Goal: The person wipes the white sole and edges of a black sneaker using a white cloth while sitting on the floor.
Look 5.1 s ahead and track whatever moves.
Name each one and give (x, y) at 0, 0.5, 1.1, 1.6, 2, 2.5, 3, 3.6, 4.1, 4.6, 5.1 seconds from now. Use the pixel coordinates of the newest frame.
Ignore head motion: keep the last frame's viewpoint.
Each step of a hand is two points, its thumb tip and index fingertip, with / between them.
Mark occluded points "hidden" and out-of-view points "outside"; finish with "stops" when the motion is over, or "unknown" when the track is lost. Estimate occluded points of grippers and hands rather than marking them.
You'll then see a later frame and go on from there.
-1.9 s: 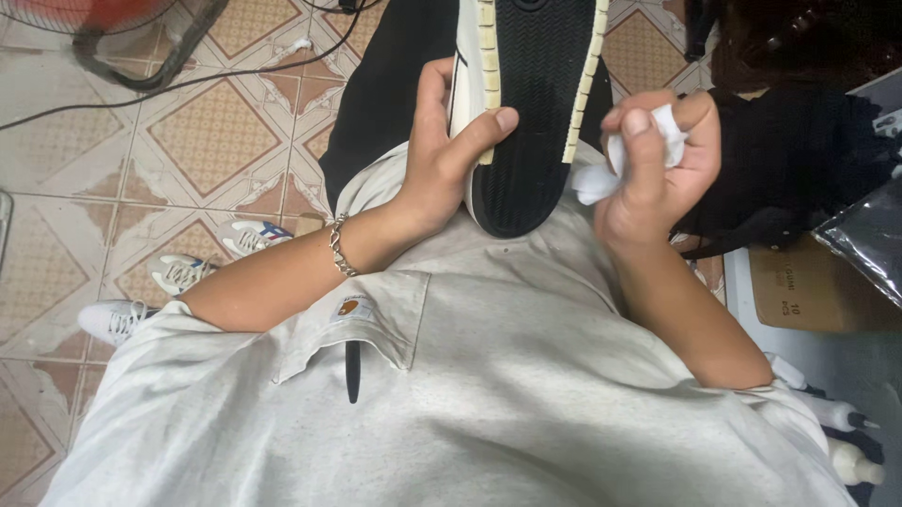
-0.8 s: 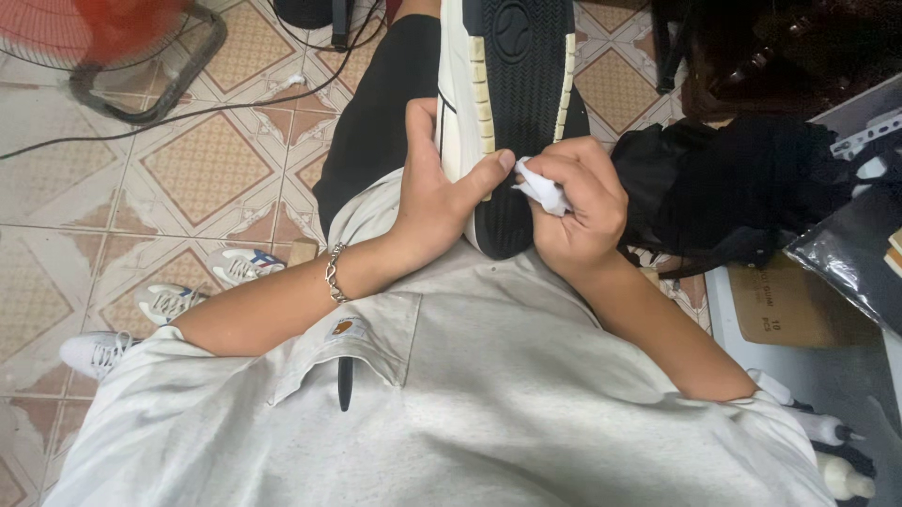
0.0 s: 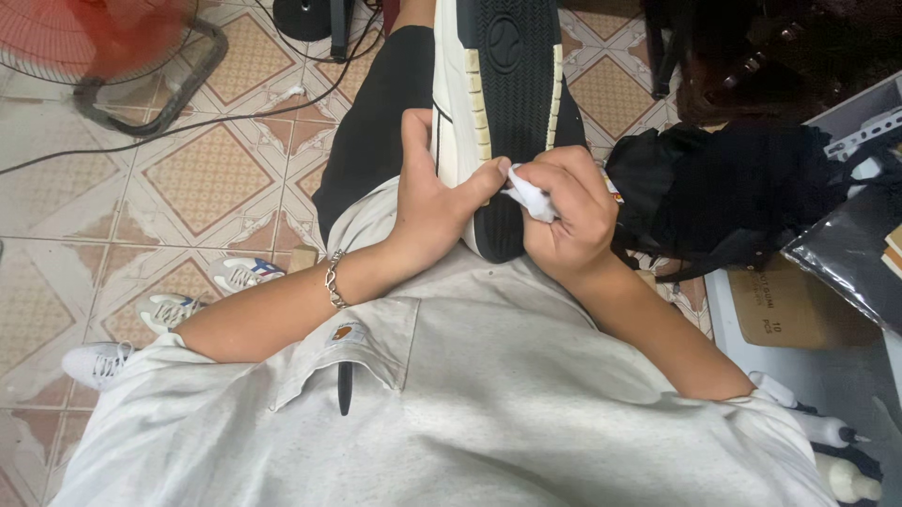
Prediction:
white sneaker with black sole: (505, 107) (498, 99) (500, 103) (497, 105) (501, 103) (494, 102) (507, 109) (531, 121) (522, 141) (519, 134) (508, 120)
white cloth: (530, 194) (537, 182) (527, 186) (530, 186) (526, 186) (535, 182) (527, 192) (520, 193) (510, 201) (481, 238) (562, 197)
left hand: (507, 166)/(453, 123) (501, 156)/(445, 118) (502, 156)/(449, 119) (499, 158)/(448, 122) (502, 157)/(452, 120) (500, 157)/(447, 120) (503, 159)/(454, 122) (508, 146)/(483, 133) (507, 145)/(485, 145) (503, 138)/(483, 144) (479, 124)/(467, 127)
right hand: (524, 170)/(514, 175) (541, 160)/(527, 163) (527, 163)/(514, 168) (528, 164)/(515, 167) (526, 163)/(512, 167) (540, 157)/(520, 163) (518, 169)/(508, 176) (545, 181)/(515, 176) (530, 190)/(502, 186) (500, 225)/(469, 222) (566, 166)/(564, 180)

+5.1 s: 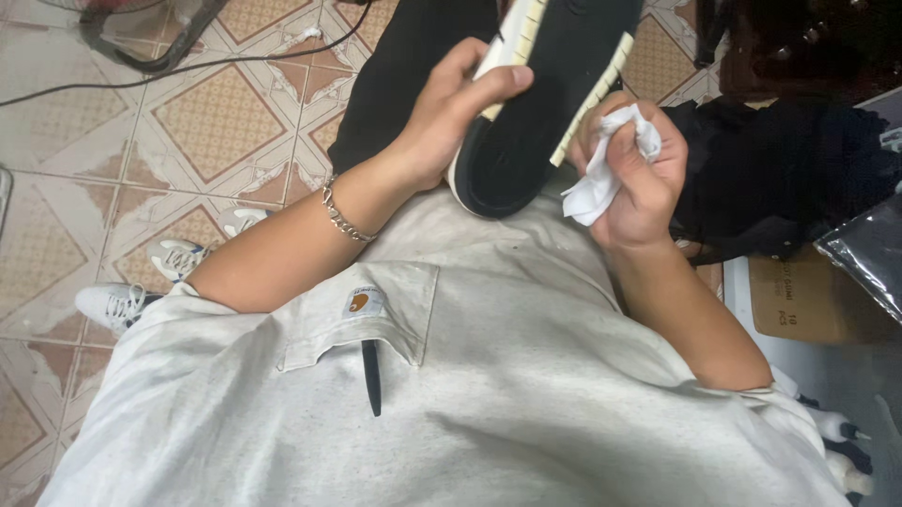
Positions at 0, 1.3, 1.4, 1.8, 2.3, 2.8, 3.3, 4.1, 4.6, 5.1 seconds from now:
white sneaker with black sole: (552, 73) (534, 18) (536, 17) (547, 24) (547, 11) (577, 26) (520, 63) (576, 155) (566, 163) (544, 132)
white cloth: (606, 166) (594, 98) (599, 92) (606, 95) (624, 87) (637, 93) (612, 86) (707, 70) (702, 63) (664, 90)
left hand: (520, 75)/(503, 78) (488, 78)/(498, 28) (489, 74)/(500, 27) (500, 79)/(503, 28) (511, 89)/(502, 16) (537, 137)/outside (492, 126)/outside (479, 141)/(561, 58) (525, 175)/(562, 90) (513, 152)/(534, 57)
right hand: (617, 130)/(609, 146) (561, 134)/(602, 60) (565, 132)/(606, 57) (573, 134)/(620, 53) (582, 125)/(656, 48) (569, 148)/(644, 49) (589, 142)/(626, 34) (688, 57)/(666, 69) (732, 54)/(690, 60) (688, 63)/(681, 87)

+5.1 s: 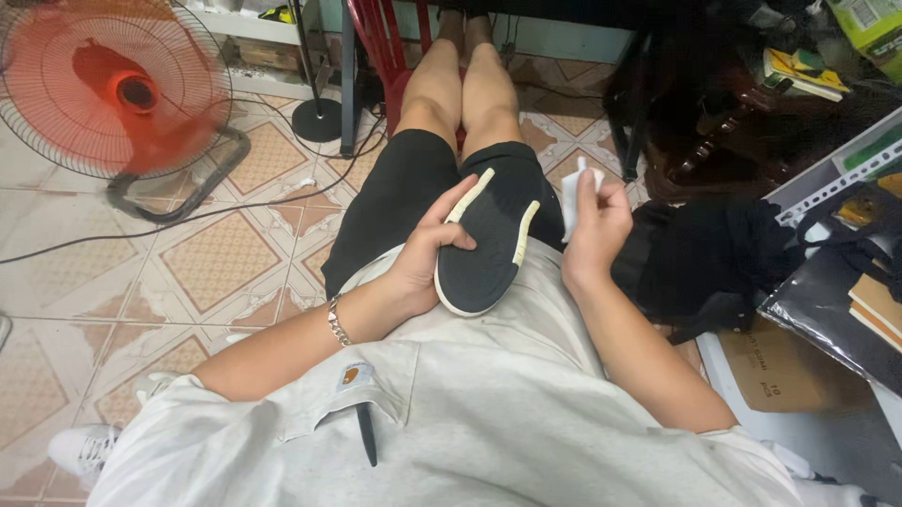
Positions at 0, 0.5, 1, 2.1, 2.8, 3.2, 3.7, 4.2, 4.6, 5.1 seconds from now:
white cloth: (576, 197) (499, 249) (511, 246) (515, 251) (510, 244) (501, 258) (487, 285) (475, 306) (477, 296) (485, 283)
right hand: (588, 178)/(589, 194) (482, 249)/(491, 252) (492, 242)/(501, 249) (497, 244)/(510, 259) (482, 245)/(498, 249) (474, 258)/(489, 262) (461, 287)/(476, 286) (456, 310)/(470, 308) (456, 296)/(471, 295) (460, 283)/(477, 283)

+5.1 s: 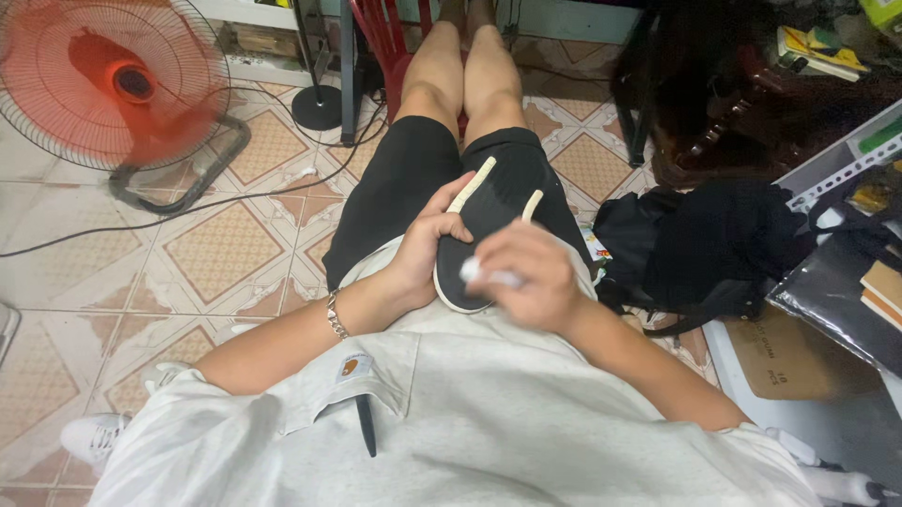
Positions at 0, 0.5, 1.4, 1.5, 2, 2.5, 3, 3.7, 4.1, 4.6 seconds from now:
white cloth: (488, 275) (499, 256) (516, 231) (514, 237) (514, 232) (515, 230) (522, 229) (488, 273) (511, 242) (508, 241)
right hand: (461, 275)/(479, 275) (472, 260)/(488, 261) (486, 234)/(502, 235) (484, 239)/(500, 242) (488, 230)/(505, 233) (487, 226)/(507, 233) (491, 227)/(510, 234) (459, 274)/(478, 276) (478, 248)/(498, 249) (478, 244)/(496, 249)

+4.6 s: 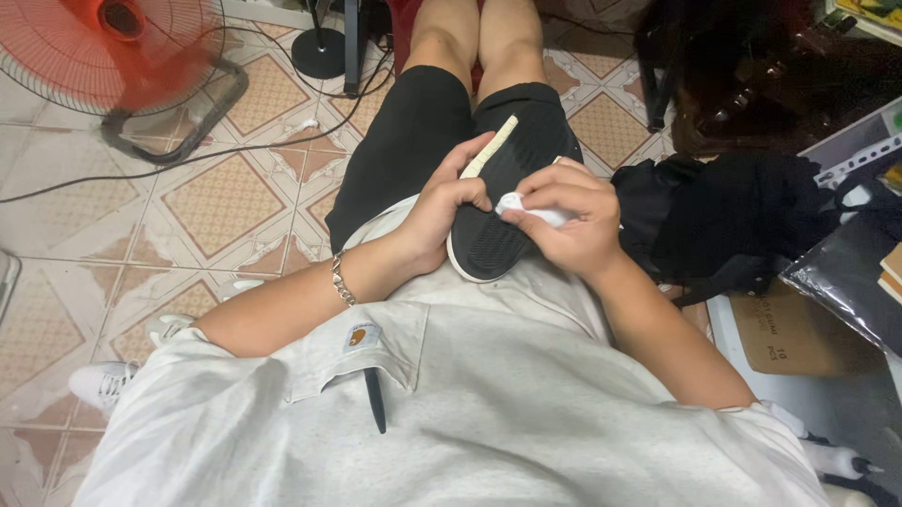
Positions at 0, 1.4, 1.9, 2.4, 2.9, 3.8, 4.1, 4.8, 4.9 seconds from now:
white cloth: (528, 210) (497, 264) (491, 273) (488, 273) (486, 273) (491, 261) (537, 202) (479, 252) (490, 222)
left hand: (483, 206)/(492, 138) (482, 203)/(490, 134) (482, 203)/(490, 136) (481, 202)/(489, 138) (487, 199)/(495, 137) (504, 175)/(524, 131) (489, 166)/(528, 153) (495, 175)/(529, 159) (494, 174)/(528, 160)
right hand: (496, 212)/(515, 218) (470, 259)/(490, 263) (464, 265)/(484, 271) (459, 270)/(481, 274) (462, 268)/(481, 273) (464, 255)/(485, 260) (502, 201)/(519, 206) (465, 250)/(479, 254) (482, 226)/(493, 233)

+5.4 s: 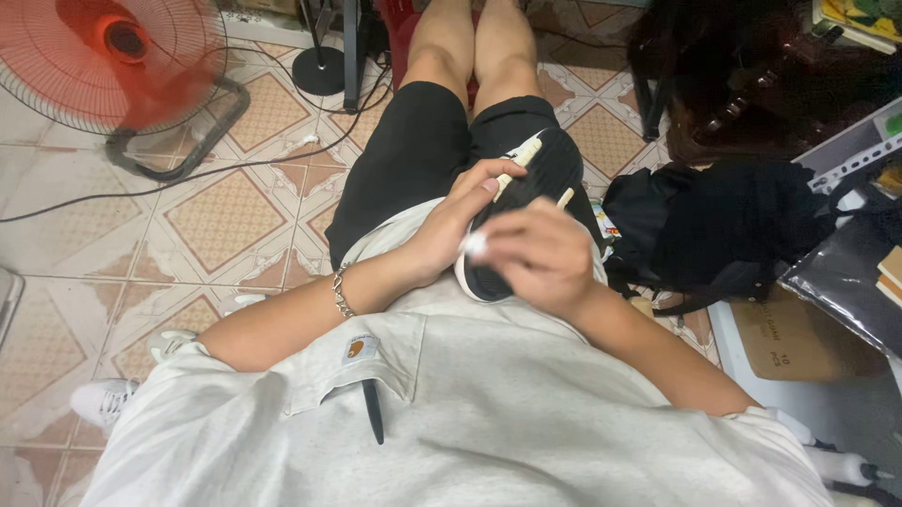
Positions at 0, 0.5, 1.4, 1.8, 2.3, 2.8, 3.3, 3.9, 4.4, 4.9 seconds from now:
white sneaker with black sole: (519, 211) (517, 209) (506, 206) (505, 202) stops
white cloth: (478, 245) (472, 281) (485, 250) (527, 215) (531, 210) (523, 221) (514, 237) (522, 223) (488, 284) (499, 267)
left hand: (492, 182)/(525, 168) (498, 182)/(521, 167) (483, 185)/(496, 161) (485, 197)/(491, 165) (477, 198)/(482, 164) stops
right hand: (471, 249)/(479, 255) (466, 280)/(479, 286) (472, 254)/(482, 259) (500, 214)/(511, 219) (505, 208)/(516, 214) (498, 220)/(510, 223) (488, 234)/(500, 239) (497, 221)/(509, 228) (466, 279)/(476, 286) (476, 261)/(485, 267)

